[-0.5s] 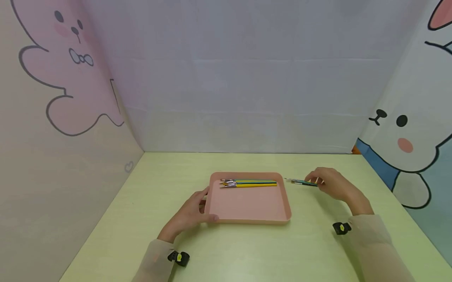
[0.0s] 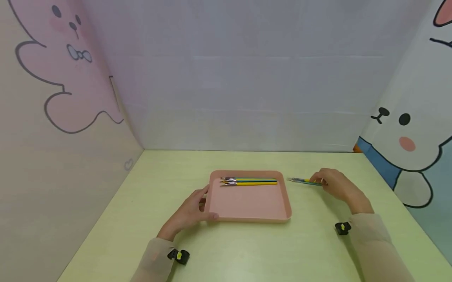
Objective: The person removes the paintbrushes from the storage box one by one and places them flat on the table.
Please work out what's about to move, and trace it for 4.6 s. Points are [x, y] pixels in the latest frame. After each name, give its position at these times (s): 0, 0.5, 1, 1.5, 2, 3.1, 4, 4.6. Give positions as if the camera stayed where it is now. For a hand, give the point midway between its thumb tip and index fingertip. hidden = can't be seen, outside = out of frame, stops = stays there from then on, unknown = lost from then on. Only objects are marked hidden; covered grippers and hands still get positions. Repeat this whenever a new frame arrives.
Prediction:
right hand: [314, 183] [313, 184] [314, 185] [315, 184] [309, 182] [264, 180] [246, 183] [248, 186]

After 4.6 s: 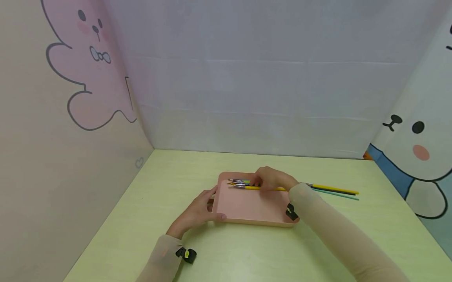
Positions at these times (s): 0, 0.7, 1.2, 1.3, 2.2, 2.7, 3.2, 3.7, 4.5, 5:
yellow flat paintbrush: [256, 188] [257, 190] [259, 186] [261, 185] [285, 177] [299, 180] [313, 185] [324, 187] [329, 193] [330, 193]
right hand: [256, 188] [257, 190] [256, 185] [258, 183] [285, 177] [296, 181] [310, 185] [321, 187] [327, 193] [326, 193]

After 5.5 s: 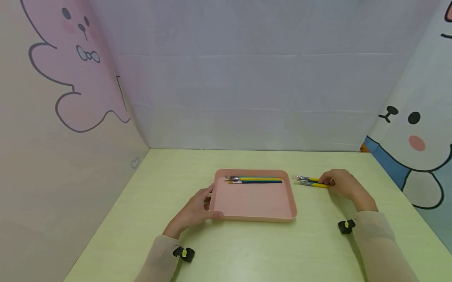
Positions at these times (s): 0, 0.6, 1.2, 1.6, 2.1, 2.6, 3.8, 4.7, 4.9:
right hand: [323, 186] [320, 183] [306, 178] [295, 179] [280, 182] [262, 178] [249, 183] [252, 188] [253, 188]

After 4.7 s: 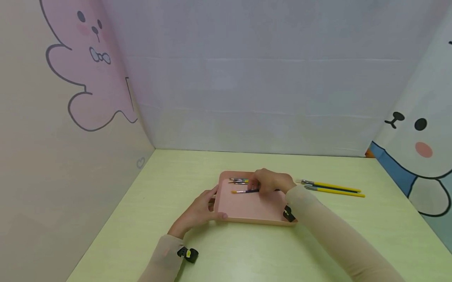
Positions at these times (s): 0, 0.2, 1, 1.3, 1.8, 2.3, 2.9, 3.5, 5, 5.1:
dark blue paintbrush: [258, 190] [258, 192] [262, 185] [272, 179] [297, 180] [318, 186] [327, 187] [330, 191] stops
right hand: [256, 190] [257, 190] [259, 184] [270, 179] [294, 180] [312, 187] [320, 187] [325, 191] stops

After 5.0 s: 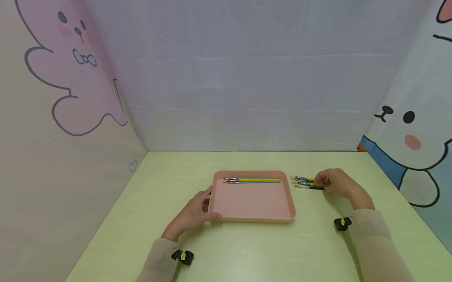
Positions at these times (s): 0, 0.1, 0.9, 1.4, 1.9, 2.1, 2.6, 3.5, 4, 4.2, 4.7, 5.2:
right hand: [319, 187] [317, 186] [295, 179] [288, 179] [282, 182] [279, 181] [268, 183] [249, 183] [248, 185] stops

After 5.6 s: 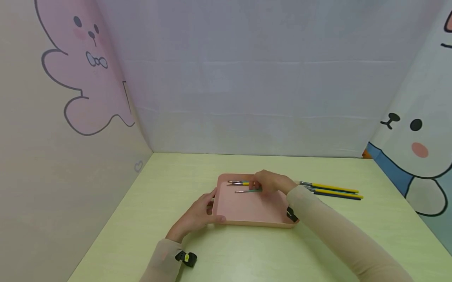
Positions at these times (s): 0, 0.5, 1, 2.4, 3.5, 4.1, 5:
thin teal paintbrush: [260, 190] [260, 192] [259, 192] [305, 188] [328, 189] [329, 194] [330, 196]
right hand: [256, 191] [257, 191] [258, 190] [301, 189] [324, 190] [327, 195] [328, 196]

